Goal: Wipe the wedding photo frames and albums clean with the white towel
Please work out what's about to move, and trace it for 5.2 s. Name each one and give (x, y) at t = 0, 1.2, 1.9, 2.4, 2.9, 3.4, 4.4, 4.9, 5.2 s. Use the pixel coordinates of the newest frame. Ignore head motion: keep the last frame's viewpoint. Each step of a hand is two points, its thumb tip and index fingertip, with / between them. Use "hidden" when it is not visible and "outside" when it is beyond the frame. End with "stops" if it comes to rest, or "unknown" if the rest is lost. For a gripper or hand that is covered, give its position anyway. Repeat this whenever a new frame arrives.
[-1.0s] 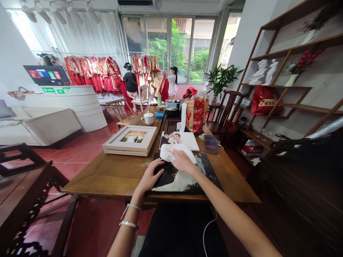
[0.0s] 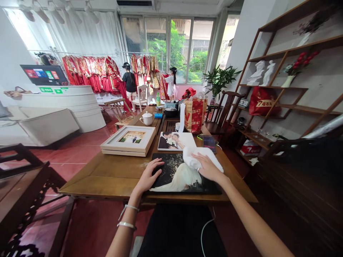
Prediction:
folded white towel: (202, 159) (201, 159) (201, 159) (201, 186) (201, 158) (197, 174) (201, 162) (184, 183) (204, 171)
right hand: (201, 170)/(190, 158) (199, 171)/(189, 159) (198, 168)/(190, 157) (206, 210)/(183, 185) (197, 168)/(189, 156) (202, 193)/(183, 175) (201, 177)/(187, 161) (188, 207)/(166, 183) (204, 189)/(187, 169)

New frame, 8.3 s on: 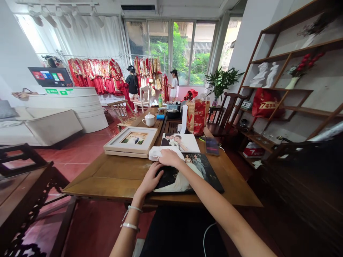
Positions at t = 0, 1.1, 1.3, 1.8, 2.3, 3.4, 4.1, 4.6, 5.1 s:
folded white towel: hidden (207, 173) (205, 160) (194, 182) (196, 159) (186, 182) (201, 156) (214, 183) (200, 155)

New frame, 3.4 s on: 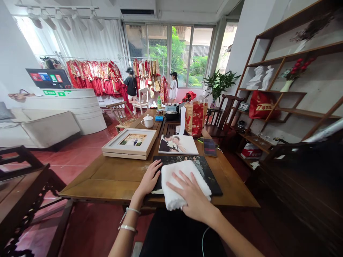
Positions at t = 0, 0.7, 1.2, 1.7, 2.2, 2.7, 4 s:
folded white towel: (184, 183) (199, 157) (212, 184) (198, 156) (211, 189) (193, 156) (189, 185)
right hand: (188, 204)/(167, 182) (196, 167)/(186, 155) (216, 204)/(194, 181) (196, 166)/(186, 155) (215, 211)/(192, 185) (190, 167)/(181, 155) (190, 208)/(172, 183)

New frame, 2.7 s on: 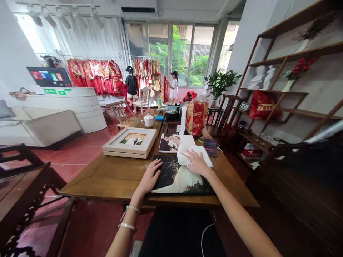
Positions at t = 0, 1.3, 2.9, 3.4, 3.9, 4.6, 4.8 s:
folded white towel: (193, 156) (189, 185) (180, 196) (176, 154) (177, 154) (184, 189) (184, 164)
right hand: (190, 167)/(181, 154) (190, 207)/(172, 182) (173, 224)/(159, 199) (167, 158)/(168, 155) (170, 158)/(170, 154) (184, 216)/(166, 192) (183, 178)/(171, 163)

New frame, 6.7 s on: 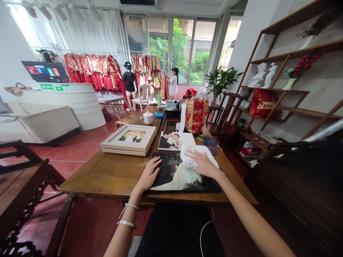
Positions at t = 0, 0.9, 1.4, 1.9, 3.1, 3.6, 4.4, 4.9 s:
folded white towel: (198, 156) (208, 177) (199, 157) (205, 173) (193, 151) (197, 183) (178, 191) (176, 181)
right hand: (198, 169)/(185, 155) (215, 198)/(191, 178) (198, 170)/(185, 156) (208, 191)/(188, 171) (186, 159)/(180, 149) (205, 208)/(181, 185) (166, 214)/(160, 187) (162, 197)/(163, 174)

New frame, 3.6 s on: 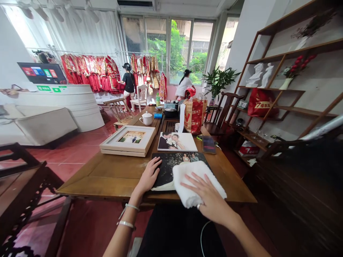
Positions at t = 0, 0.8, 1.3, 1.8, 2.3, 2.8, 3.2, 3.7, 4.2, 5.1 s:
folded white towel: (197, 183) (178, 191) (176, 182) (190, 160) (168, 153) (193, 158) (188, 180) (186, 155) (202, 177) (205, 176)
right hand: (206, 208)/(181, 185) (167, 214)/(160, 188) (163, 198)/(163, 175) (181, 164)/(179, 156) (157, 157)/(159, 152) (183, 163)/(181, 153) (188, 202)/(172, 182) (179, 165)/(174, 153) (204, 197)/(185, 176) (210, 196)/(189, 177)

